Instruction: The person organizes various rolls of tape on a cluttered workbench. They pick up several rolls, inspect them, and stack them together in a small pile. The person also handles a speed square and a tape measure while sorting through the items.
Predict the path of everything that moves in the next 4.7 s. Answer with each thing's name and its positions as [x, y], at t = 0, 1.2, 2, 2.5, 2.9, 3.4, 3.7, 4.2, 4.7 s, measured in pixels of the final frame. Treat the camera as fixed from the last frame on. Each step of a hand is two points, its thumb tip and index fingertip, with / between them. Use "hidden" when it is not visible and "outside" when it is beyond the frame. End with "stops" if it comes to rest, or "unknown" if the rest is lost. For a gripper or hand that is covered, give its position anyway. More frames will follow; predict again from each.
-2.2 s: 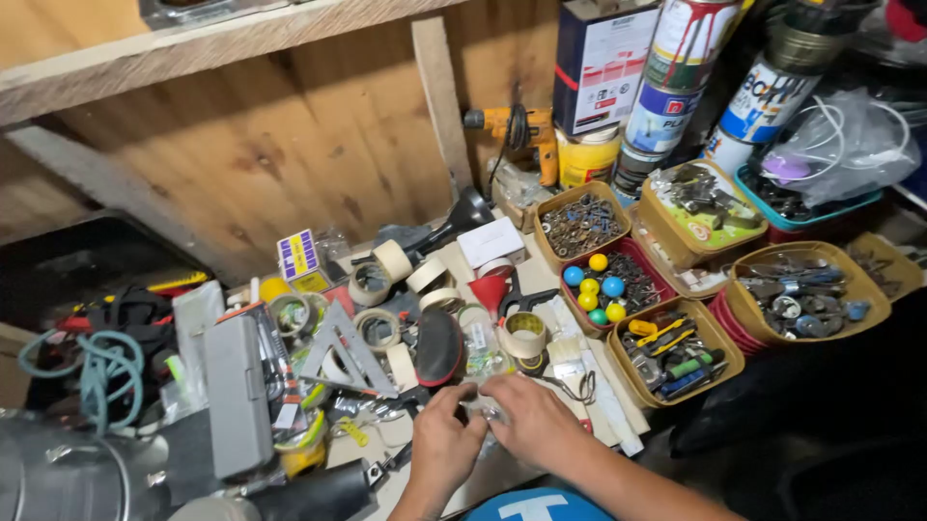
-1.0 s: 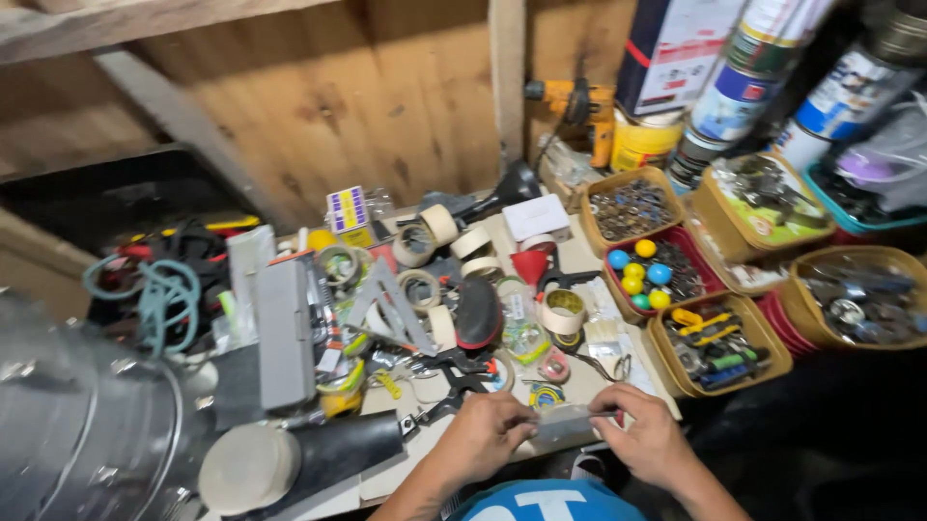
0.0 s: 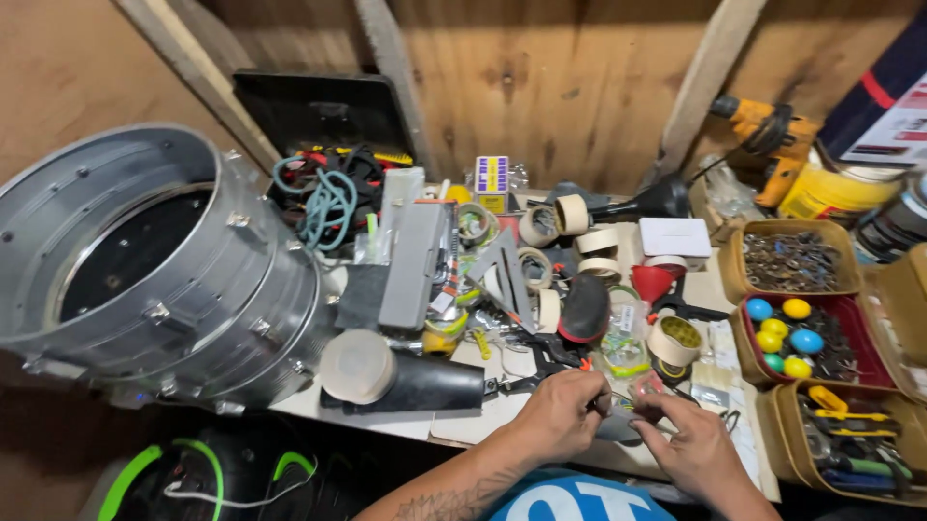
small clear plastic bag: [620, 415] [623, 430] [651, 440] [662, 448] [652, 443] [650, 438] [651, 439] [656, 436] [686, 367]
left hand: [587, 416]/[599, 410] [603, 433]/[619, 415] [624, 434]/[647, 418] [644, 444]/[651, 430] [617, 440]/[637, 430] [616, 419]/[622, 417] [616, 413]/[621, 410] [635, 426]/[653, 421] [689, 331]/[704, 321]
right hand: [638, 424]/[639, 401] [643, 439]/[631, 423] [675, 449]/[676, 433] [678, 448]/[679, 426] [668, 442]/[666, 416] [677, 443]/[679, 441] [684, 448]/[685, 446] [665, 439]/[667, 434] [775, 469]/[806, 434]

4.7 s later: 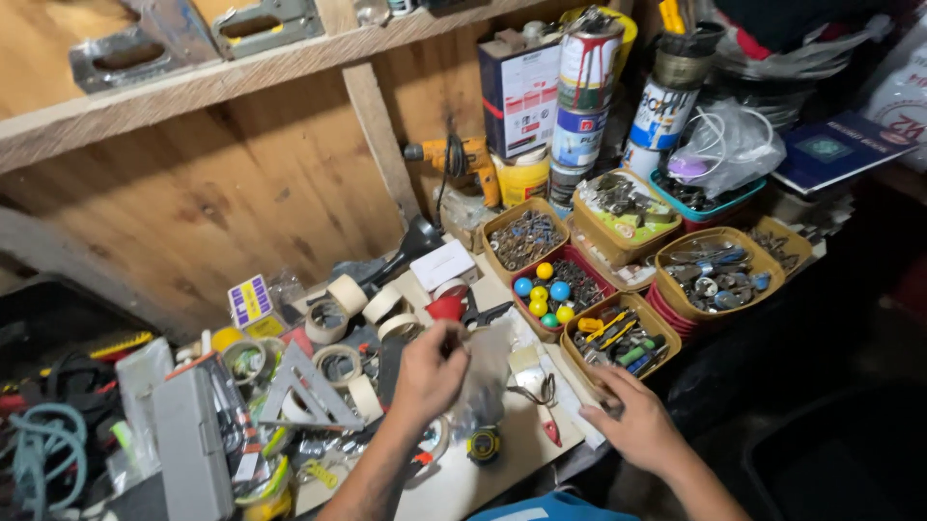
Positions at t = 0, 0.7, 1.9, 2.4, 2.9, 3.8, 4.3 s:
small clear plastic bag: [481, 379] [482, 290] stops
left hand: [460, 353]/[466, 338] [526, 373]/[504, 320] [481, 478]/[407, 404] [413, 441]/[364, 342] [423, 406]/[414, 380] [427, 416]/[421, 400] [421, 442]/[427, 405]
right hand: [584, 411]/[588, 369] [562, 406]/[558, 363] [455, 347]/[444, 332] [430, 384]/[363, 376] [440, 394]/[399, 354] [434, 438]/[407, 384] [429, 485]/[416, 436]

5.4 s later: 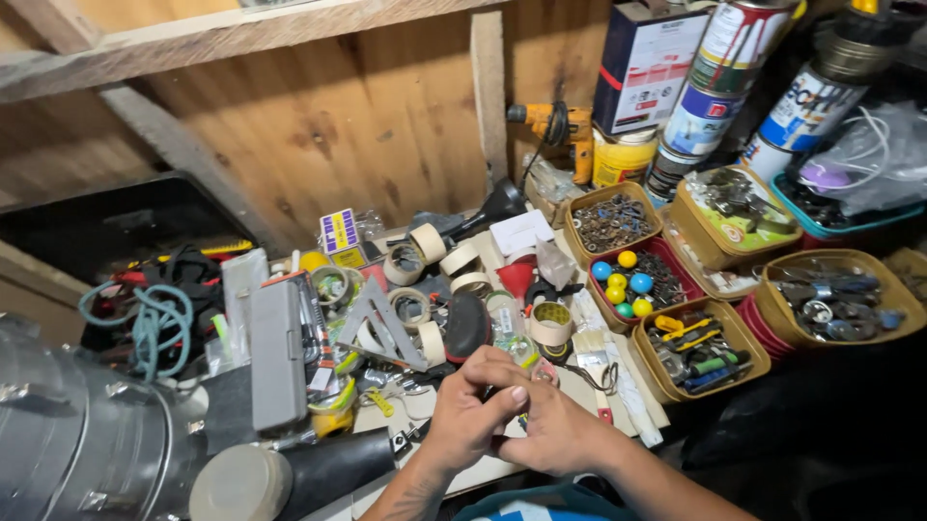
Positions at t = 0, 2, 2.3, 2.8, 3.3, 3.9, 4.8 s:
left hand: [521, 389]/[516, 379] [564, 388]/[566, 370] [566, 388]/[531, 329] [556, 398]/[575, 365] [538, 468]/[558, 372] [465, 348]/[498, 336] [492, 349]/[494, 318]
right hand: [502, 444]/[467, 376] [502, 473]/[497, 412] [537, 387]/[526, 349] [500, 459]/[496, 431] [486, 407]/[482, 409] [482, 384]/[510, 311] [513, 370]/[510, 328]

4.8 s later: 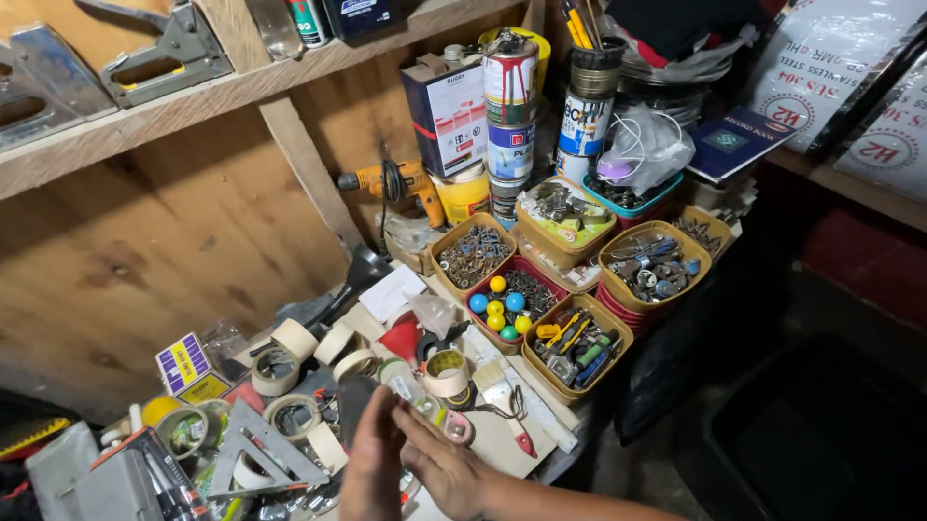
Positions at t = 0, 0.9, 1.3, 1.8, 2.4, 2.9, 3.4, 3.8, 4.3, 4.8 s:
left hand: [389, 426]/[385, 391] [415, 440]/[396, 374] [480, 476]/[456, 406] [494, 480]/[422, 399] [442, 508]/[404, 406] [379, 446]/[414, 421] [368, 454]/[417, 415] [481, 492]/[456, 427] [377, 492]/[369, 477] [282, 511]/[281, 520]
right hand: [402, 449]/[396, 400] [402, 439]/[387, 393] [394, 457]/[383, 391] [409, 398]/[412, 352] [409, 459]/[402, 486] [398, 466]/[389, 514] [431, 406]/[413, 415] [405, 487]/[384, 452] [515, 410]/[514, 403] [507, 447]/[506, 439]

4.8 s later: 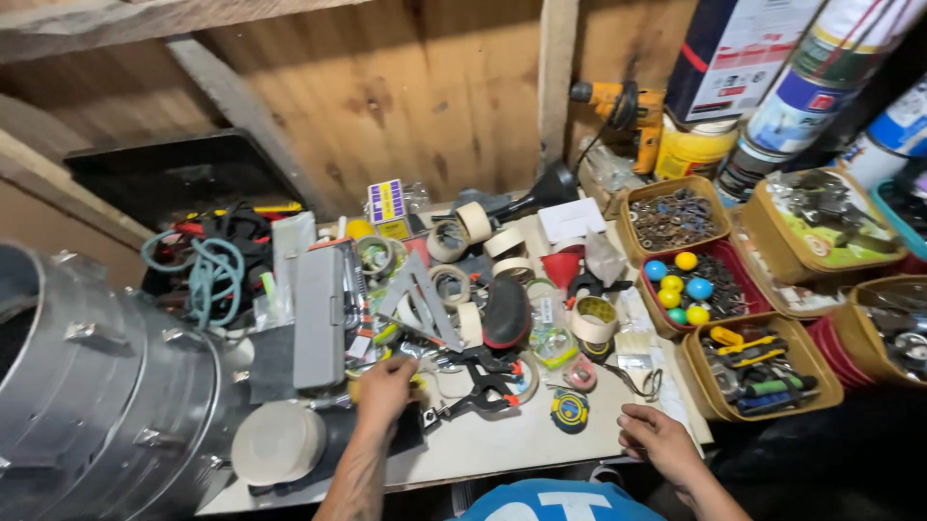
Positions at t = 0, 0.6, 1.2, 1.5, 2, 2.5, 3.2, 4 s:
gray speed square: [416, 302] [423, 309] [516, 357] stops
thin cream masking tape roll: [449, 287] [449, 287] [449, 287] [449, 287] [449, 287] [424, 287] [478, 336] [531, 371]
left hand: [416, 359]/[412, 365] [434, 359]/[431, 369] [470, 391]/[463, 390] [459, 356]/[450, 342] [452, 322]/[451, 314] [414, 300]/[416, 294] [459, 352]/[446, 343] [512, 386]/[509, 355]
right hand: [622, 419]/[621, 411] [632, 435]/[629, 428] [615, 433]/[612, 428] [613, 441]/[610, 434] [636, 446]/[633, 439] [632, 448]/[628, 442] [544, 387]/[541, 376] [548, 385]/[551, 356]

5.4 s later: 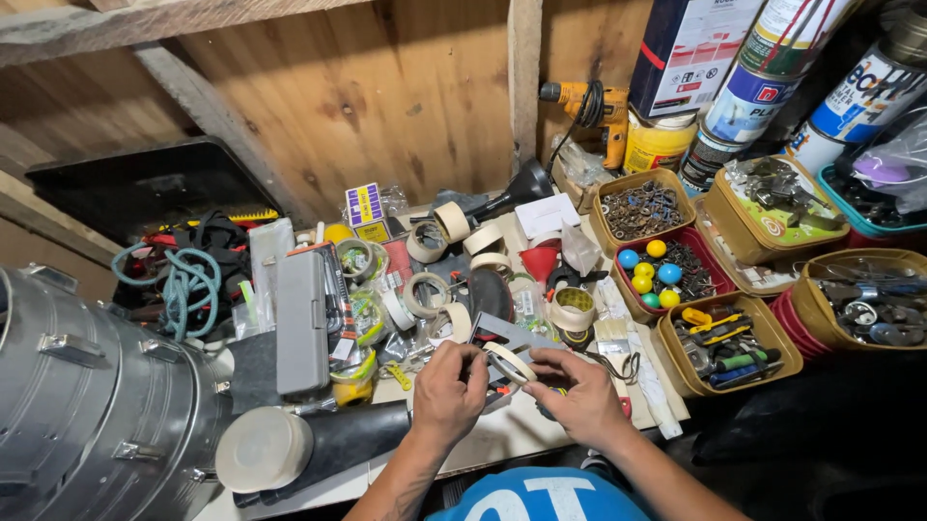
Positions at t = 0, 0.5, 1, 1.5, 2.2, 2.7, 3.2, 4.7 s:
thin cream masking tape roll: [508, 363] [511, 364] [509, 367] [512, 378] [565, 376] [593, 360] [663, 395] [694, 460]
white tape roll: [395, 310] [395, 310] [395, 310] [395, 310] [396, 297] [573, 344] [691, 379] [722, 448]
long white wrapped packet: [653, 386] [653, 386] [653, 386] [653, 386] [653, 386] [653, 386] hidden [608, 272]
left hand: [480, 359]/[481, 358] [511, 381]/[507, 378] [482, 361]/[480, 362] [501, 387]/[495, 357] [432, 324]/[413, 312] [553, 400]/[556, 373] [600, 399]/[601, 385] [611, 334]/[599, 291]
right hand: [527, 389]/[531, 355] [527, 391]/[529, 357] [529, 393]/[532, 357] [537, 392]/[532, 357] [553, 391]/[565, 390] [578, 370]/[589, 369] [665, 398]/[692, 382] [695, 471]/[714, 452]

